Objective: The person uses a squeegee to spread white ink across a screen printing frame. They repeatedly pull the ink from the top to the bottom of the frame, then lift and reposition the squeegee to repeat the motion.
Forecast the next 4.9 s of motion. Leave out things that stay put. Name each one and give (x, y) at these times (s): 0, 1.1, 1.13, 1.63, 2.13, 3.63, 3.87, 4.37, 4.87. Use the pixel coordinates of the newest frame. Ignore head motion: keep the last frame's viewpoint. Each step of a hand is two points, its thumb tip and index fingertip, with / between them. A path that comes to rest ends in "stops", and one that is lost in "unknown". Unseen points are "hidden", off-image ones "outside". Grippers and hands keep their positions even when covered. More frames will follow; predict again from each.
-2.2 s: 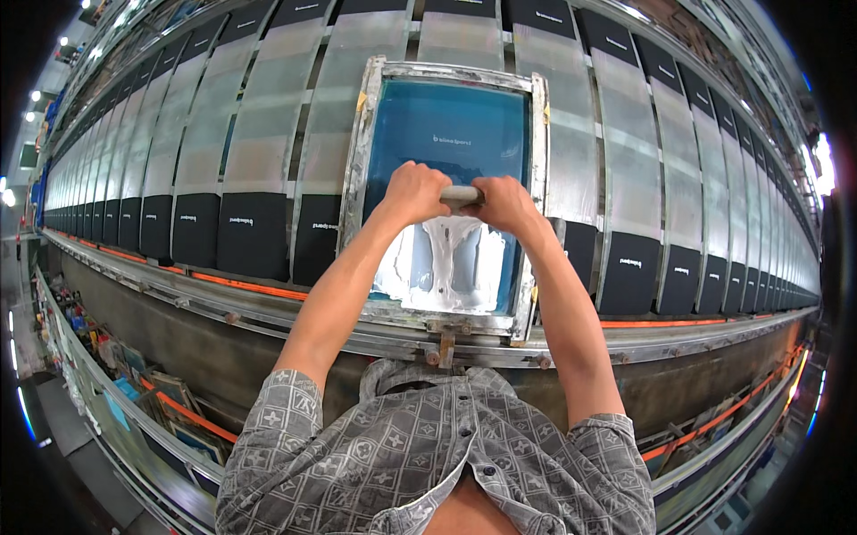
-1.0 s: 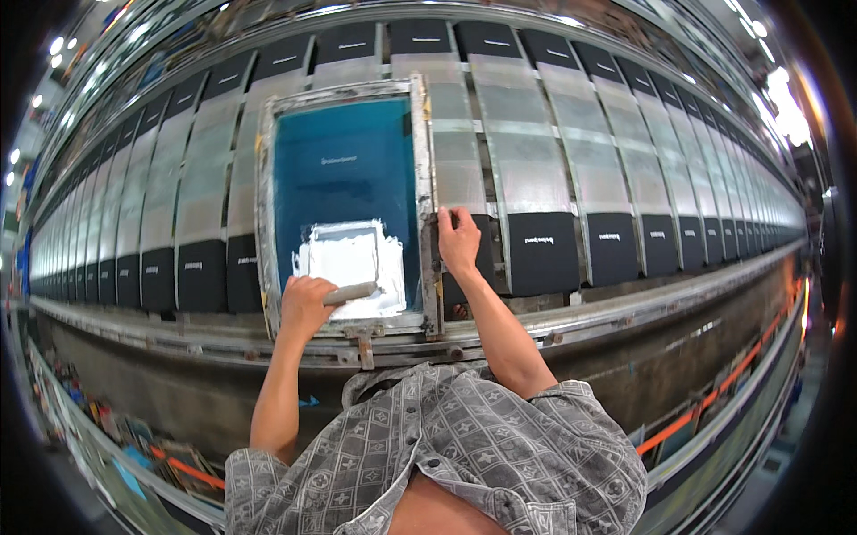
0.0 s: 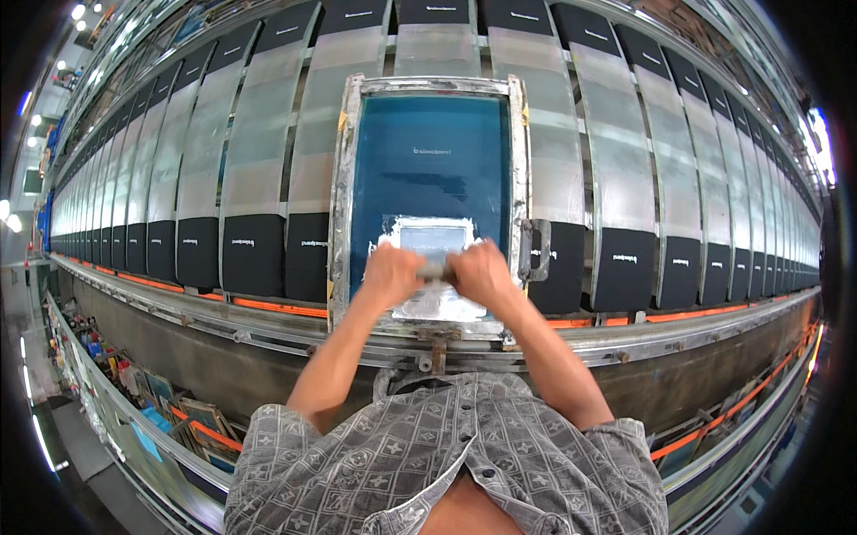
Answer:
squeegee: (434, 270) (437, 285) (438, 290) (429, 268) (328, 275) (337, 265) (339, 211) (331, 216) (283, 279)
screen printing frame with blue mesh: (431, 203) (431, 203) (431, 203) (430, 198) (337, 200) (327, 211) (327, 211) (332, 202) (287, 195)
left hand: (424, 281)/(416, 270) (426, 297)/(421, 285) (426, 297)/(420, 285) (413, 270)/(423, 265) (325, 292)/(317, 270) (326, 277)/(322, 267) (328, 229)/(322, 221) (326, 234)/(320, 222) (274, 288)/(277, 278)
right hand: (446, 276)/(457, 266) (445, 298)/(456, 283) (448, 295)/(458, 278) (538, 193)/(543, 201) (432, 195)/(440, 199) (341, 273)/(352, 262) (343, 226)/(354, 217) (430, 199)/(444, 200) (378, 188)/(389, 195)

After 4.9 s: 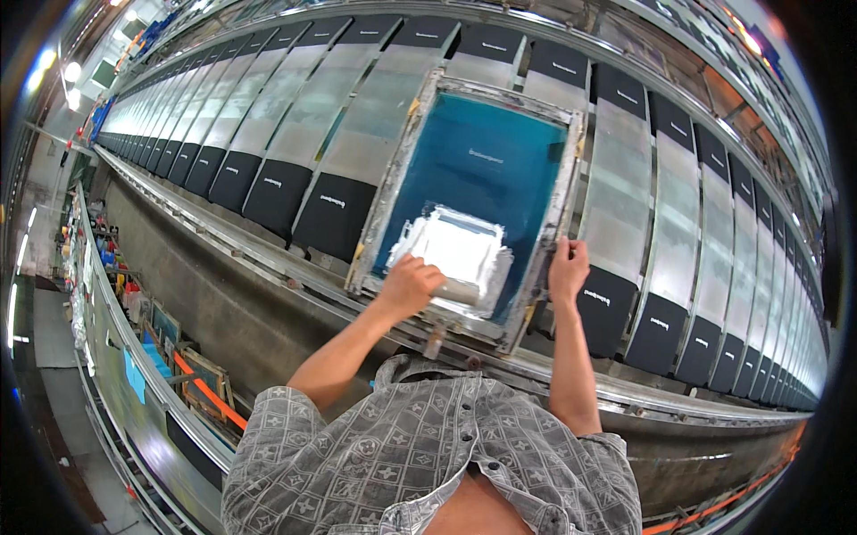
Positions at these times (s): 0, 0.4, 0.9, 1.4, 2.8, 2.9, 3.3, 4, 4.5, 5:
squeegee: (446, 286) (413, 281) (439, 225) (444, 221) (392, 284) (369, 264) (327, 240) (343, 230) (343, 233) (357, 204)
screen printing frame with blue mesh: (469, 207) (437, 207) (436, 204) (436, 204) (422, 201) (400, 185) (365, 178) (356, 182) stops
left hand: (431, 292)/(440, 283) (405, 285)/(403, 275) (421, 232)/(418, 224) (424, 229)/(421, 223) (371, 280)/(387, 272) (348, 265)/(359, 257) (320, 246)/(319, 238) (332, 228)/(332, 223) (334, 227)/(332, 226) (342, 206)/(341, 204)
right hand: (566, 237)/(567, 246) (528, 232)/(532, 241) (436, 237)/(453, 234) (444, 235)/(456, 229) (516, 219)/(520, 229) (486, 212)/(490, 222) (435, 203)/(442, 208) (349, 233)/(360, 230) (348, 235)/(360, 230) (357, 213)/(370, 208)

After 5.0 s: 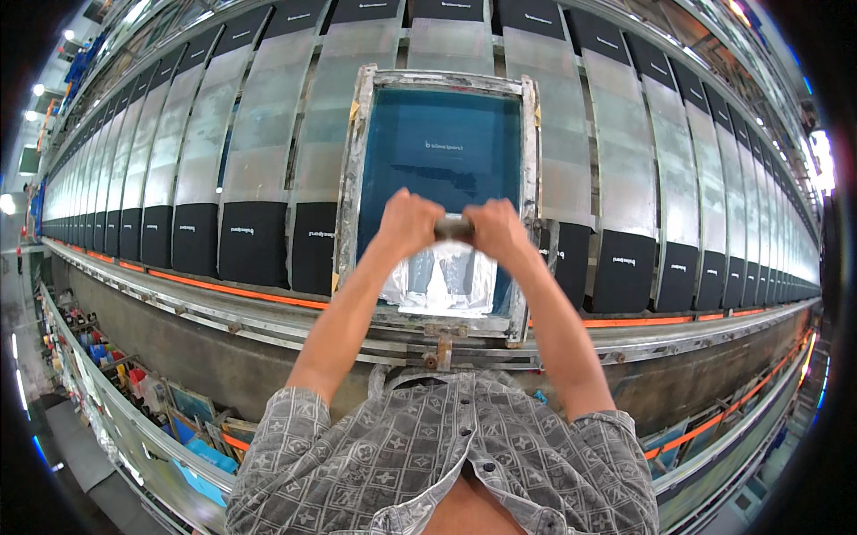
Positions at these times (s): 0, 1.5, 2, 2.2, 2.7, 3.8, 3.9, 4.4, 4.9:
squeegee: (453, 229) (311, 279) (283, 285) (280, 287) (281, 290) (285, 290) (288, 289) (315, 285) (343, 229)
screen printing frame with blue mesh: (441, 201) (354, 188) (392, 161) (392, 155) (383, 154) (371, 175) (371, 174) (337, 192) (339, 190)
left hand: (432, 235)/(429, 232) (311, 288)/(303, 277) (283, 288)/(285, 275) (282, 288)/(282, 278) (280, 289)/(280, 277) (287, 285)/(284, 276) (290, 285)/(285, 275) (298, 292)/(307, 277) (331, 244)/(324, 230)
right hand: (458, 239)/(471, 230) (426, 201)/(429, 209) (408, 205)/(417, 198) (407, 208)/(414, 201) (406, 208)/(410, 202) (410, 209)/(416, 198) (411, 208)/(419, 197) (437, 205)/(437, 203) (366, 201)/(386, 198)

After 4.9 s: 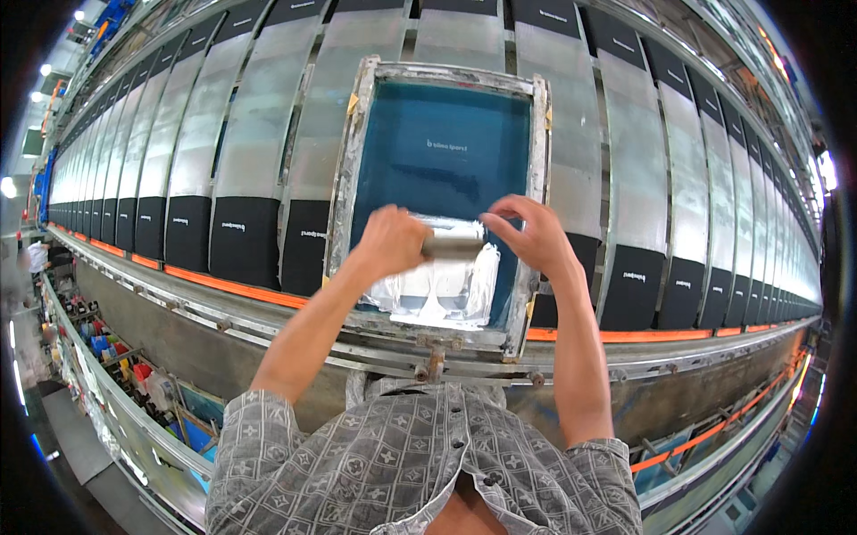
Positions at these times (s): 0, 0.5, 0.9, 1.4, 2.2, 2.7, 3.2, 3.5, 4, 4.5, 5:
squeegee: (443, 245) (441, 302) (454, 216) (457, 207) (441, 240) (322, 280) (329, 267) (339, 195) (341, 195) (339, 239) (333, 290)
screen printing frame with blue mesh: (439, 201) (439, 201) (439, 201) (439, 201) (438, 204) (341, 191) (332, 192) stops
left hand: (428, 261)/(420, 244) (418, 295)/(415, 293) (434, 229)/(429, 220) (436, 220)/(429, 209) (421, 247)/(428, 237) (313, 286)/(317, 275) (319, 274)/(312, 261) (325, 211)/(319, 205) (327, 210)/(322, 201) (324, 242)/(319, 233) (319, 283)/(313, 279)
right hand: (488, 221)/(500, 217) (459, 300)/(463, 294) (467, 231)/(473, 225) (465, 223)/(474, 209) (551, 217)/(554, 223) (454, 203)/(460, 209) (421, 199)/(439, 195) (348, 214)/(357, 204) (352, 213)/(359, 204) (347, 245)/(356, 234) (341, 297)/(348, 278)

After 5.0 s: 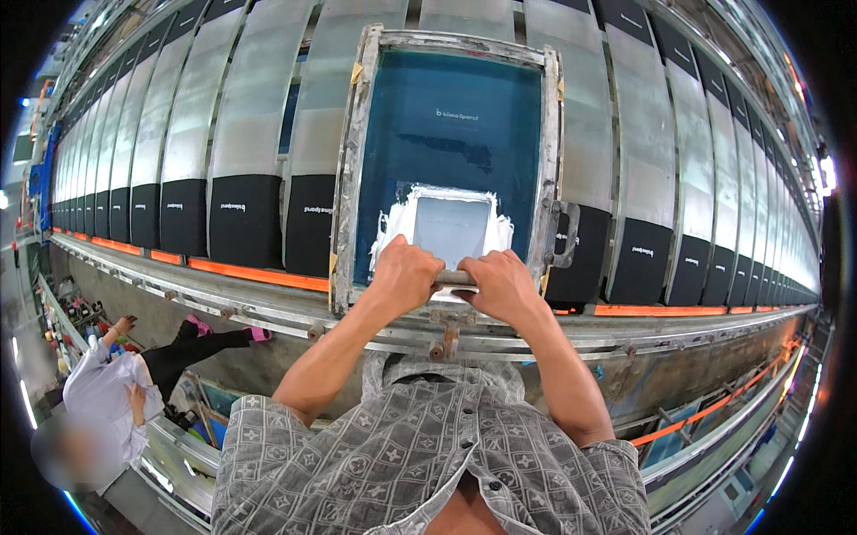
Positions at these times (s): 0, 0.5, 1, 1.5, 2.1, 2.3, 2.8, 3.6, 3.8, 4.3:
squeegee: (454, 280) (445, 236) (326, 259) (336, 230) (368, 222) (357, 178) (354, 226) (342, 182) (341, 225) (244, 247)
screen printing frame with blue mesh: (451, 177) (447, 178) (334, 164) (303, 170) (303, 170) (303, 170) (303, 170) (329, 170) (338, 169) (246, 165)
left hand: (436, 273)/(429, 269) (428, 245)/(440, 235) (319, 268)/(320, 254) (327, 239)/(318, 228) (357, 225)/(349, 219) (338, 183)/(334, 184) (336, 226)/(332, 221) (330, 197)/(321, 186) (321, 233)/(331, 224) (240, 252)/(236, 246)
right hand: (464, 286)/(469, 265) (568, 186)/(572, 193) (460, 172)/(465, 179) (401, 170)/(418, 168) (384, 224)/(390, 216) (366, 188)/(372, 179) (365, 230)/(372, 220) (452, 176)/(471, 173) (469, 171)/(476, 181) (348, 164)/(359, 173)

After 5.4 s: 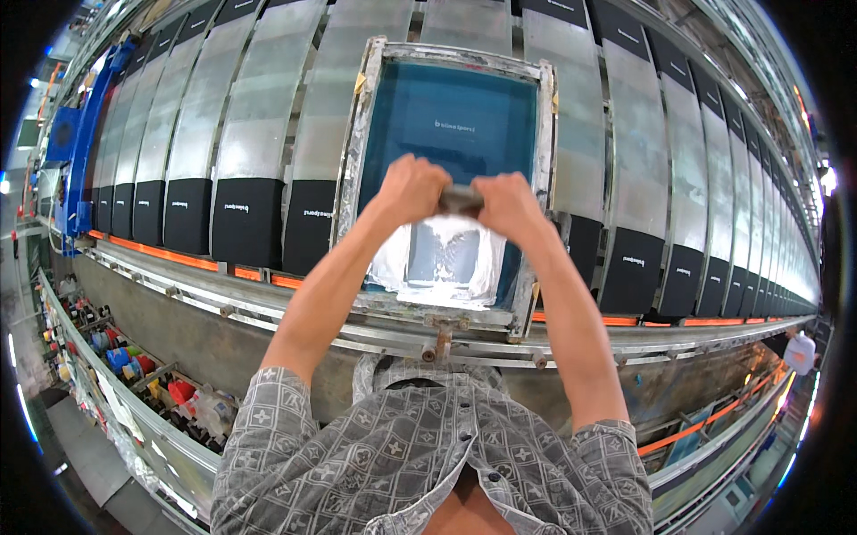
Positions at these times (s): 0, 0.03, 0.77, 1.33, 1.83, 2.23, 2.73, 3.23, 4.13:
squeegee: (459, 201) (461, 189) (462, 178) (445, 258) (455, 200) (462, 264) (442, 293) (423, 319) (339, 425)
screen printing frame with blue mesh: (449, 185) (449, 185) (449, 185) (449, 185) (447, 170) (491, 159) (584, 177) (560, 281) (421, 361)
left hand: (441, 213)/(436, 203) (445, 200)/(438, 185) (445, 190)/(442, 177) (433, 265)/(425, 254) (439, 209)/(433, 205) (448, 278)/(445, 266) (484, 249)/(488, 229) (400, 320)/(409, 309) (316, 433)/(330, 413)
right hand: (473, 218)/(480, 209) (474, 199)/(481, 191) (471, 193)/(481, 181) (468, 257)/(477, 245) (561, 190)/(560, 197) (610, 197)/(608, 205) (675, 254)/(668, 248) (620, 355)/(618, 358) (537, 397)/(543, 394)

